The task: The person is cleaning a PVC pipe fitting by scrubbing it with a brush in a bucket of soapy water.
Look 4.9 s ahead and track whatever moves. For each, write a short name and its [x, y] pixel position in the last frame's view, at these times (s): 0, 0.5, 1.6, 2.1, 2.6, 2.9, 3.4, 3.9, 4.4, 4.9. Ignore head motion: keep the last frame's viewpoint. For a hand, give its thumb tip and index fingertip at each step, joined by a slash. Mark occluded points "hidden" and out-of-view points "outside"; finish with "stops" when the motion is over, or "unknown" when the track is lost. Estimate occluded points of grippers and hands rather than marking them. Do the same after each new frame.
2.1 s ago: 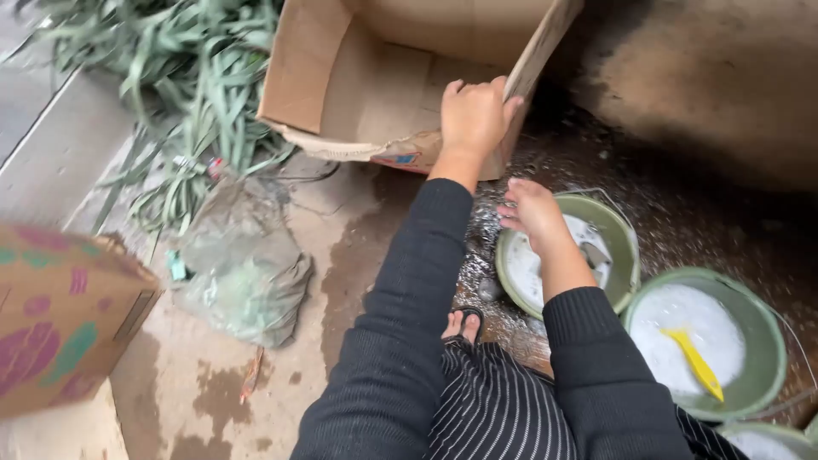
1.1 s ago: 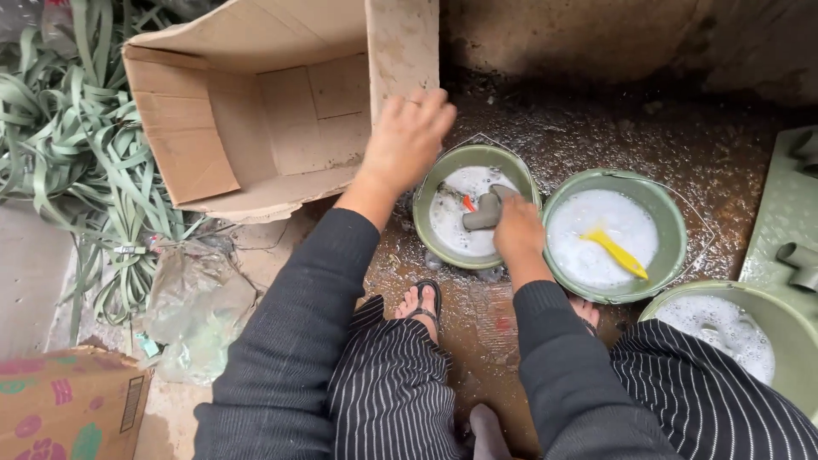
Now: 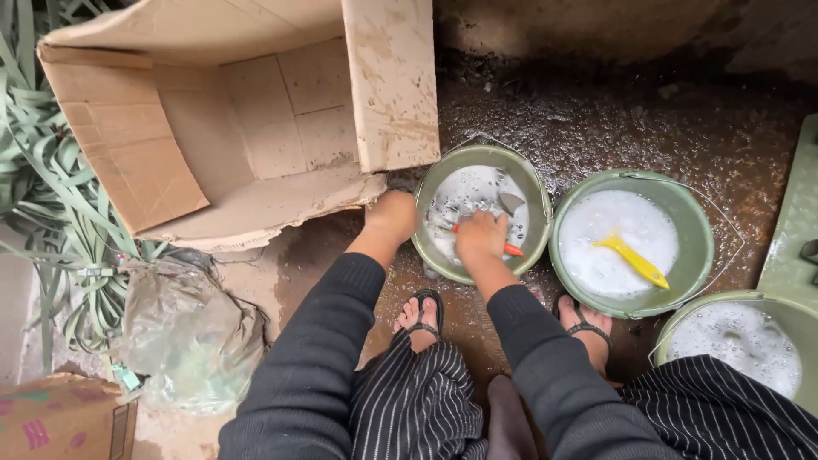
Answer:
grey PVC tee fitting: [509, 204] hidden hidden [463, 216] [472, 208] [479, 199] [474, 210] [471, 210] [463, 211] [467, 200]
wide orange paintbrush: [492, 241] [495, 188] [526, 214] [501, 218] [502, 220] [509, 221] [530, 196] [510, 251] [524, 229] [539, 202]
left hand: [406, 216]/[407, 215] [444, 208]/[445, 202] [461, 257]/[449, 248] [462, 227]/[450, 217] [459, 201]/[468, 204] [452, 192]/[485, 193] [445, 200]/[477, 206] [447, 186]/[491, 218] [454, 188]/[476, 203] [472, 204]/[469, 196]
right hand: [464, 234]/[467, 234] [486, 201]/[493, 198] [537, 225]/[543, 220] [502, 235]/[493, 212] [484, 234]/[490, 215] [484, 233]/[485, 226] [506, 200]/[512, 193] [487, 246]/[482, 241] [495, 227]/[503, 215] [510, 203]/[511, 193]

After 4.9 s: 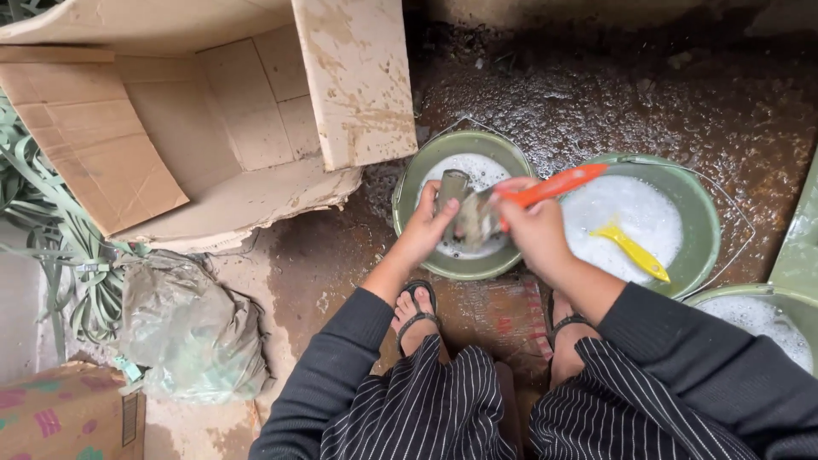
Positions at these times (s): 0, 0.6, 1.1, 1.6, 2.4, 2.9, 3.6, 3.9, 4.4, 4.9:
grey PVC tee fitting: [450, 194] [444, 196] [441, 187] [458, 210] [462, 238] [438, 200] [451, 214] [435, 212] [439, 205] [433, 175]
wide orange paintbrush: [527, 197] [550, 186] [516, 240] [523, 225] [539, 214] [498, 267] [525, 220] [517, 224] [515, 193] [532, 199]
left hand: [455, 199]/[453, 189] [436, 180]/[440, 177] [430, 172]/[430, 167] [444, 200]/[446, 188] [466, 217]/[475, 224] [411, 176]/[446, 177] [427, 192]/[463, 200] [408, 187]/[443, 186] [422, 193]/[425, 199] [407, 169]/[436, 168]
right hand: [496, 198]/[497, 186] [519, 189]/[519, 176] [477, 241]/[474, 233] [471, 226]/[468, 215] [503, 225]/[489, 221] [468, 266]/[457, 259] [473, 221]/[468, 198] [480, 238]/[472, 218] [490, 217]/[484, 221] [499, 212]/[494, 200]

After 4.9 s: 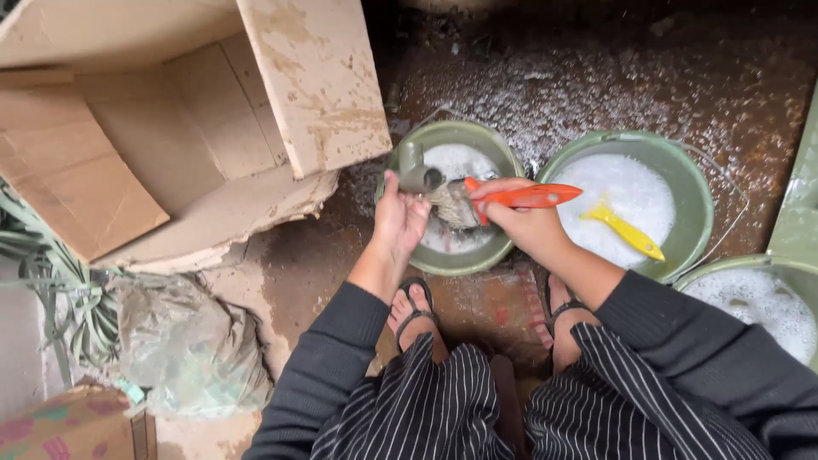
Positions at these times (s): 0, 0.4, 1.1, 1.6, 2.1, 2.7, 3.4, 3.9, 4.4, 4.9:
grey PVC tee fitting: [413, 172] [408, 191] [399, 203] [413, 203] [422, 199] [410, 211] [420, 218] [413, 216] [429, 236] [424, 219]
wide orange paintbrush: [501, 198] [467, 196] [465, 209] [452, 218] stops
red-tipped wooden paintbrush: [432, 212] [432, 212] [432, 212] [427, 202] [427, 196] [427, 188] [443, 216] [484, 230] [488, 258] [496, 189]
left hand: [386, 169]/[415, 165] [381, 192]/[408, 185] [379, 189]/[409, 205] [391, 188]/[418, 197] [398, 184]/[421, 190] [385, 193]/[410, 194] [396, 199]/[427, 194] [387, 195]/[420, 200] [424, 200]/[439, 220] [413, 195]/[431, 192]
right hand: [480, 206]/[474, 194] [469, 208]/[454, 204] [475, 251]/[462, 232] [473, 199]/[448, 178] [434, 233]/[447, 219] [454, 184]/[446, 180] [436, 223]/[439, 228] [466, 237]/[467, 233] [465, 252]/[465, 254] [471, 201]/[468, 210]

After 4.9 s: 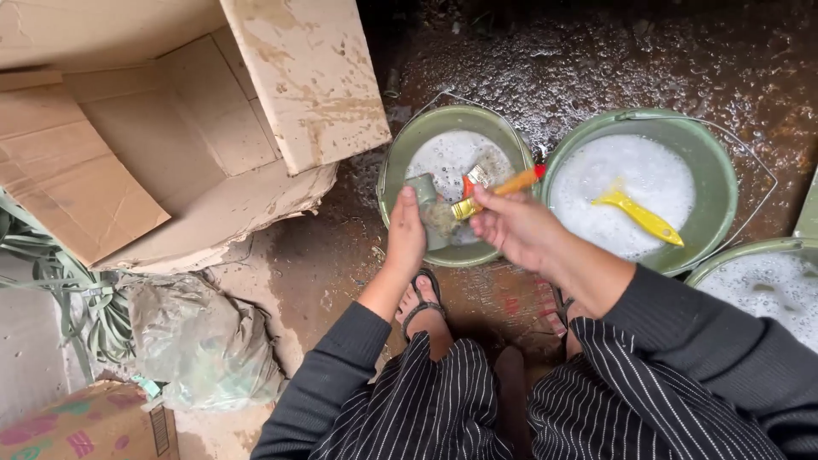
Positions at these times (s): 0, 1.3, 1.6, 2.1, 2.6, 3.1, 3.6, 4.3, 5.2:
grey PVC tee fitting: [428, 211] [401, 183] [405, 186] [413, 181] [403, 173] [421, 198] [442, 207] [438, 201] [452, 210]
red-tipped wooden paintbrush: [496, 190] [507, 158] [492, 151] [473, 188] [471, 192] [495, 167] [492, 229] [488, 211] [475, 235]
left hand: [415, 186]/[434, 182] [408, 181]/[383, 161] [408, 189]/[389, 166] [404, 182]/[394, 169] [384, 182]/[368, 179] [437, 211]/[424, 178] [460, 227]/[462, 192] [439, 217]/[444, 187] [450, 227]/[456, 196]
right hand: [476, 192]/[473, 201] [489, 159]/[494, 152] [496, 148]/[489, 148] [471, 197]/[468, 195] [457, 196]/[453, 183] [494, 170]/[487, 159] [497, 238]/[470, 225] [484, 219]/[475, 207] [483, 236]/[461, 229]

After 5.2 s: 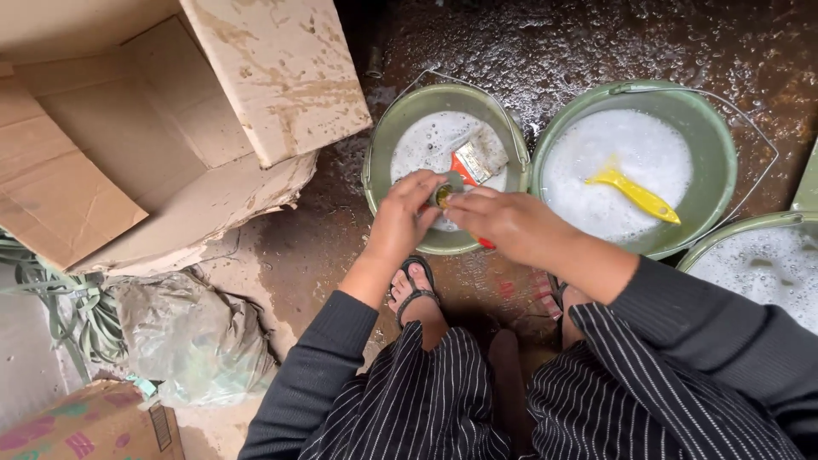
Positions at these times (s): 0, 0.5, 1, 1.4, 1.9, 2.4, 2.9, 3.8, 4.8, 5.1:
grey PVC tee fitting: [441, 195] [412, 183] [436, 198] [402, 171] [414, 178] [405, 171] [421, 178] [412, 171] [436, 187] [439, 212]
red-tipped wooden paintbrush: [465, 221] [467, 148] [455, 216] [502, 150] [490, 193] [462, 204] [492, 183] [481, 198] [506, 176] [493, 218]
left hand: [440, 213]/[445, 181] [420, 200]/[414, 168] [442, 212]/[447, 182] [392, 169]/[374, 158] [389, 170]/[409, 173] [384, 172]/[399, 176] [398, 176]/[412, 180] [388, 170]/[404, 178] [418, 180]/[416, 186] [429, 190]/[434, 209]
right hand: [473, 223]/[450, 216] [470, 170]/[455, 149] [463, 219]/[438, 213] [497, 161]/[494, 149] [490, 206]/[478, 194] [475, 210]/[460, 200] [504, 175]/[484, 178] [491, 211]/[488, 209] [505, 176]/[500, 174] [480, 231]/[466, 218]

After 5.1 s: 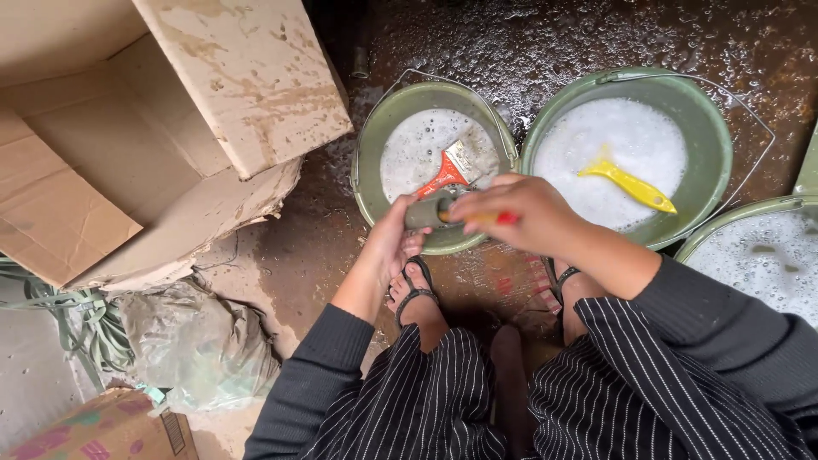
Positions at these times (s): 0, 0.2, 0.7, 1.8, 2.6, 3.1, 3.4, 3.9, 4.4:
grey PVC tee fitting: [428, 211] [430, 207] [400, 170] [423, 163] [424, 193] [411, 184] [412, 180] [431, 189] [419, 178]
red-tipped wooden paintbrush: [479, 216] [471, 206] [473, 205] [478, 214] [471, 212] [480, 178] [475, 198] [487, 199] [453, 208]
left hand: [416, 189]/[423, 208] [413, 183]/[422, 204] [407, 184]/[379, 151] [413, 178]/[423, 149] [405, 205]/[422, 174] [403, 209]/[404, 171] [443, 221]/[421, 170] [454, 221]/[422, 167] [441, 207]/[403, 170]
right hand: [467, 229]/[452, 217] [462, 219]/[455, 207] [477, 221]/[475, 219] [469, 217]/[466, 214] [482, 219]/[458, 216] [500, 190]/[474, 186] [477, 211]/[465, 196] [483, 208]/[467, 198] [463, 219]/[443, 207]

